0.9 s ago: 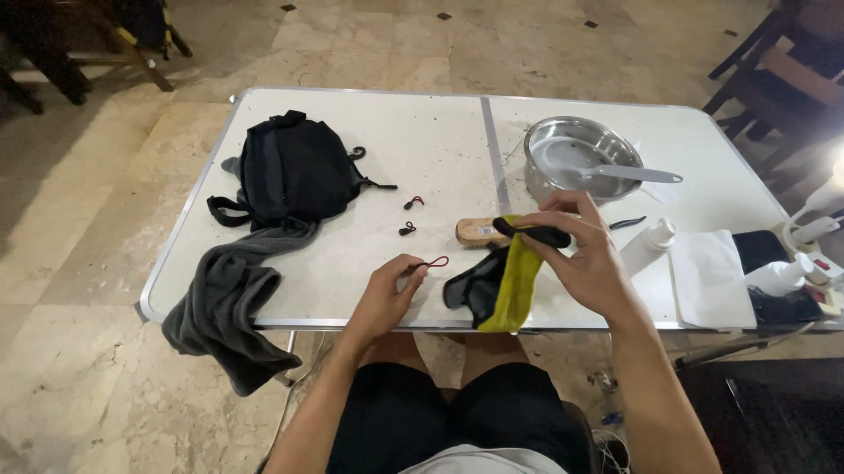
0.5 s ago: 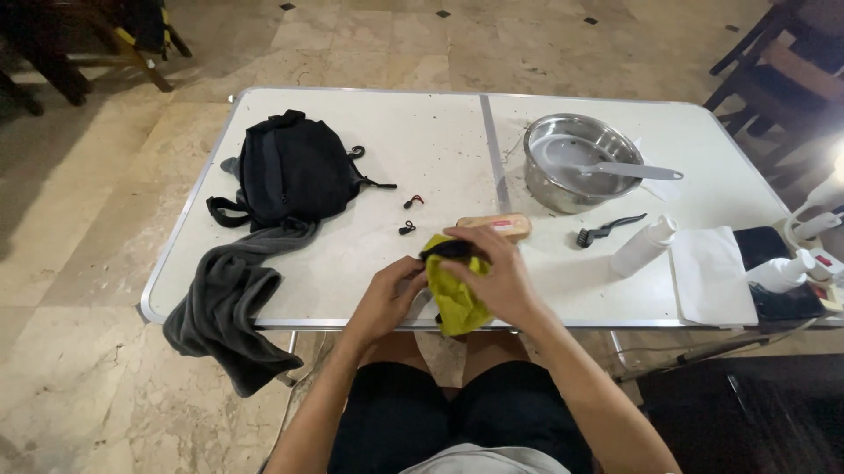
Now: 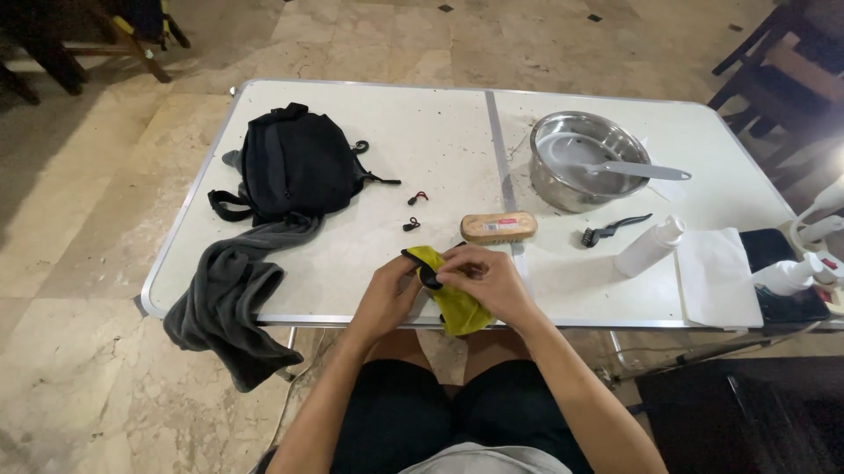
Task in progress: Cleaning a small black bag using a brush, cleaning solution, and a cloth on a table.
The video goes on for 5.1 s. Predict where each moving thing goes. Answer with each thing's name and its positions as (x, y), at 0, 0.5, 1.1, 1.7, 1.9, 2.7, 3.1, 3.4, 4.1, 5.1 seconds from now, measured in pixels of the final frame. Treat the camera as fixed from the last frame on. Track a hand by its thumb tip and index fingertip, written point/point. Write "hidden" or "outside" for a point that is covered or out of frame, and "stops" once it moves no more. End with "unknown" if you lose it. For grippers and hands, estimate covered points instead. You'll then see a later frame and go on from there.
yellow and gray cloth: (451, 292) (453, 288) (494, 266) (487, 275) (487, 274) (577, 266) (547, 261) (556, 269) stops
red and black zipper pull: hidden hidden (415, 252) (399, 230) (363, 221) stops
red and black zipper pull: (410, 225) (410, 225) (410, 225) (410, 225) (410, 225) (410, 225) (413, 228) (451, 279) (380, 245) (402, 252)
left hand: (430, 274)/(438, 261) (431, 277)/(441, 266) (406, 255)/(416, 263) (393, 237)/(397, 230) (365, 224)/(368, 219) (390, 235)/(385, 221) (410, 236)/(408, 233) (446, 287)/(450, 280) (372, 249)/(373, 246) (399, 261)/(400, 259)
right hand: (436, 277)/(439, 268) (448, 277)/(444, 259) (523, 244)/(526, 237) (517, 259)/(520, 254) (517, 259)/(520, 254) (622, 241)/(640, 233) (530, 267)/(541, 250) (460, 288)/(451, 272) (394, 246)/(394, 237) (625, 243)/(687, 216)

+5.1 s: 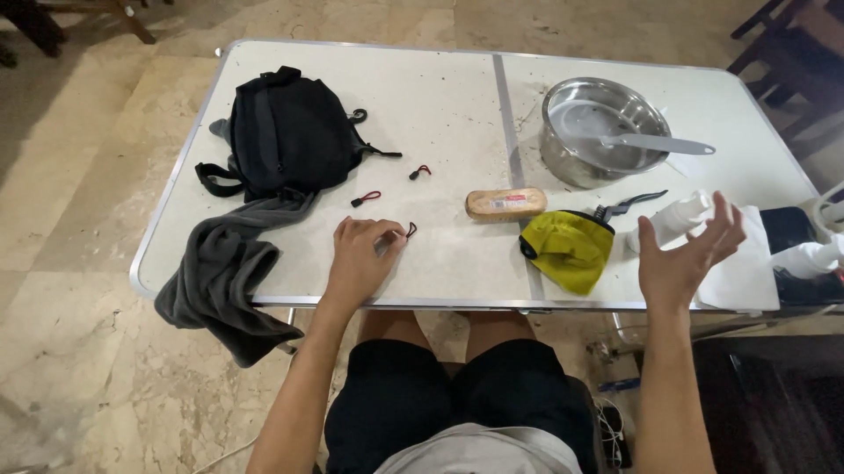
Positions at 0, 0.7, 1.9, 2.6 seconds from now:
red and black zipper pull: (406, 232) (410, 238) (407, 249) (410, 248)
white foam pump bottle: (670, 221) (488, 248) (439, 249) (659, 220)
right hand: (643, 222)/(714, 194) (471, 263)/(471, 205) (438, 276)/(425, 234) (633, 209)/(679, 201)

